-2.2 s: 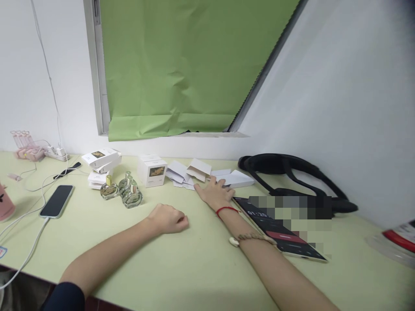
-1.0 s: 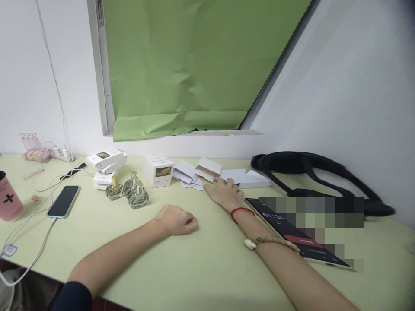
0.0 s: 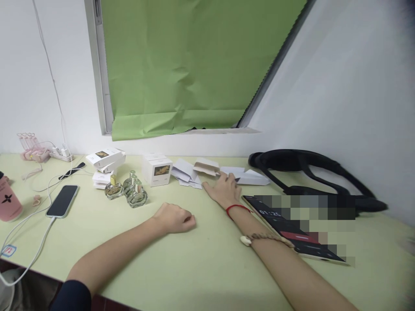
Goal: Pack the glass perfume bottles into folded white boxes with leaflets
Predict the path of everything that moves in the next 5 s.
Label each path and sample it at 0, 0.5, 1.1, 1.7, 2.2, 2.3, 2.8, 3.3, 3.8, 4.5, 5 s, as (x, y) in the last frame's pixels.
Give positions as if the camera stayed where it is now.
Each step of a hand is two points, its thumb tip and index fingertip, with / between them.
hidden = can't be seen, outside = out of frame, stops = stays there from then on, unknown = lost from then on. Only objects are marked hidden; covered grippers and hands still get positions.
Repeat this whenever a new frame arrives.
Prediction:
white folded cardboard box liner: (245, 176) (238, 172) (239, 172) (197, 157) (178, 181) (176, 182) (172, 186) stops
left hand: (192, 219)/(183, 224) (190, 217)/(182, 223) (190, 217)/(182, 223) (183, 203)/(176, 186) (188, 200)/(157, 171) (187, 200)/(156, 172) (184, 198)/(159, 175) (186, 198)/(161, 177) (187, 199)/(162, 180) (185, 202)/(163, 179) (186, 200)/(166, 181)
right hand: (204, 180)/(218, 172) (208, 176)/(227, 165) (215, 178)/(223, 165) (193, 152)/(204, 131) (186, 164)/(180, 152) (184, 166)/(178, 154) (178, 186)/(168, 179) (172, 183)/(175, 192) (171, 185)/(177, 194) (173, 182)/(174, 191) (173, 182)/(178, 190)

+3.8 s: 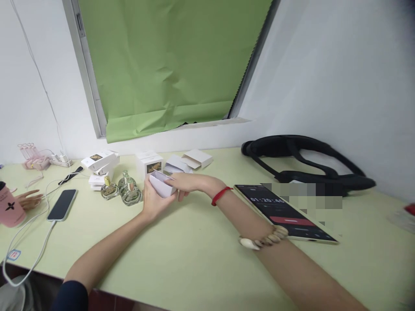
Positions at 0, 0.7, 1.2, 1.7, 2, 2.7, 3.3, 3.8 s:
white folded cardboard box liner: (162, 184) (164, 184) (165, 184) (165, 185) (170, 186) (161, 181) (171, 179) (167, 180)
left hand: (179, 194)/(155, 178) (178, 197)/(156, 177) (179, 195)/(159, 179) (177, 200)/(156, 176) (183, 203)/(160, 177) (172, 195)/(162, 173) (171, 211)/(166, 194) (89, 194)/(91, 192)
right hand: (163, 182)/(169, 190) (165, 179)/(166, 188) (164, 179)/(169, 186) (169, 180)/(166, 185) (173, 174)/(166, 169) (150, 182)/(159, 179) (162, 186)/(175, 168) (158, 186)/(171, 168)

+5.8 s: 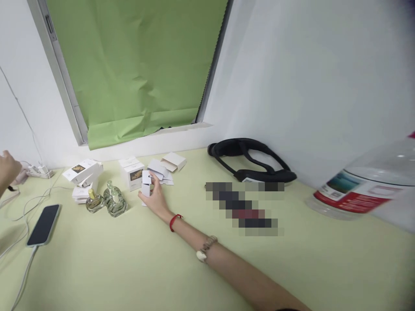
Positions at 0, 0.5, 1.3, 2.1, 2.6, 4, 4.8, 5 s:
white folded cardboard box liner: (147, 184) (146, 185) (148, 192) (146, 199) (148, 200) (149, 197) (160, 209) (156, 218)
white perfume box with yellow flower picture: (82, 171) (85, 172) (78, 217) (119, 224) (121, 221) (119, 210) (122, 212) (128, 217)
slim black pen-like item: (23, 181) outside outside outside outside hidden hidden hidden
left hand: (23, 152)/(12, 150) (83, 178)/(72, 167) (90, 218)/(64, 196) (126, 230)/(110, 203) (131, 236)/(106, 207) (119, 218)/(109, 202) (127, 227)/(112, 209) (133, 233)/(119, 215)
right hand: (140, 193)/(148, 172) (140, 193)/(148, 173) (138, 197)/(150, 177) (138, 203)/(148, 184) (139, 203)/(150, 186) (140, 204)/(149, 191) (166, 201)/(167, 183) (160, 212)/(165, 192)

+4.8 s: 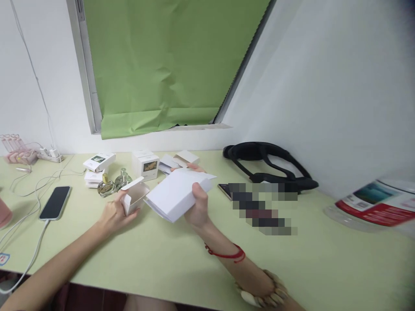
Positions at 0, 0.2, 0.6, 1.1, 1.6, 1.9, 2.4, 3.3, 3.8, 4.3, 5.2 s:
white folded cardboard box liner: (178, 194) (175, 201) (178, 199) (177, 196) (175, 193) (173, 195) (173, 195) (174, 191) (161, 191) (142, 186) hidden
white perfume box with yellow flower picture: (135, 196) (140, 201) (143, 204) (150, 206) (151, 207) (151, 206) (149, 206) (148, 203) (147, 200) (144, 198) (178, 192)
left hand: (138, 210)/(127, 191) (144, 216)/(134, 197) (143, 214)/(141, 207) (149, 222)/(147, 215) (151, 223)/(149, 214) (151, 224)/(148, 213) (150, 224)/(148, 211) (144, 218)/(142, 212) (145, 217)/(142, 207) (136, 206)/(131, 190) (117, 192)/(120, 184)
right hand: (189, 184)/(188, 169) (184, 193)/(186, 178) (187, 190)/(187, 177) (182, 186)/(186, 176) (163, 196)/(181, 176) (163, 195)/(181, 177) (163, 197)/(180, 178) (151, 202)/(179, 172) (146, 202)/(162, 175) (146, 201)/(156, 180) (173, 179)/(153, 180)

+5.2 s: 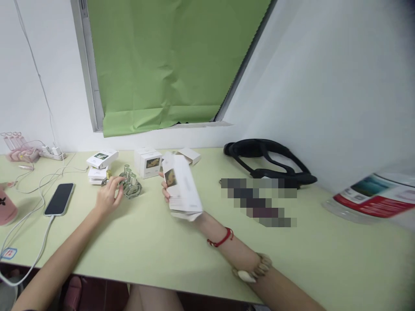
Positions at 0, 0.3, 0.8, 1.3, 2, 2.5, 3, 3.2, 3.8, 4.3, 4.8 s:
white perfume box with yellow flower picture: (181, 187) (181, 184) (157, 195) (154, 186) (149, 174) (148, 173) (146, 179) stops
left hand: (120, 187)/(123, 179) (118, 186)/(120, 185) (155, 221)/(152, 206) (147, 213)/(152, 191) (140, 201)/(153, 191) (138, 197)/(139, 178) (144, 201)/(142, 179) (147, 207)/(142, 178) (145, 204)/(141, 179) (147, 211)/(140, 176) (147, 208)/(140, 176)
right hand: (176, 173)/(156, 175) (177, 176)/(151, 183) (164, 179)/(151, 180) (150, 192)/(143, 184) (155, 205)/(161, 170) (155, 197)/(159, 169) (154, 201)/(154, 173) (155, 200)/(154, 173) (156, 198)/(151, 176) (153, 202)/(149, 182) (160, 206)/(152, 180)

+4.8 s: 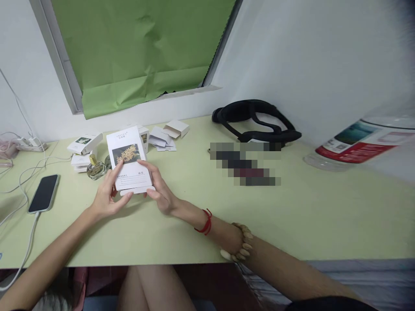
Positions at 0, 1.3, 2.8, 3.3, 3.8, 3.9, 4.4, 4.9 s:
left hand: (133, 193)/(122, 160) (133, 193)/(122, 160) (135, 195)/(119, 158) (133, 189)/(120, 158) (130, 187)/(120, 159) (130, 186)/(121, 160) (126, 183)/(122, 165) (130, 188)/(122, 168)

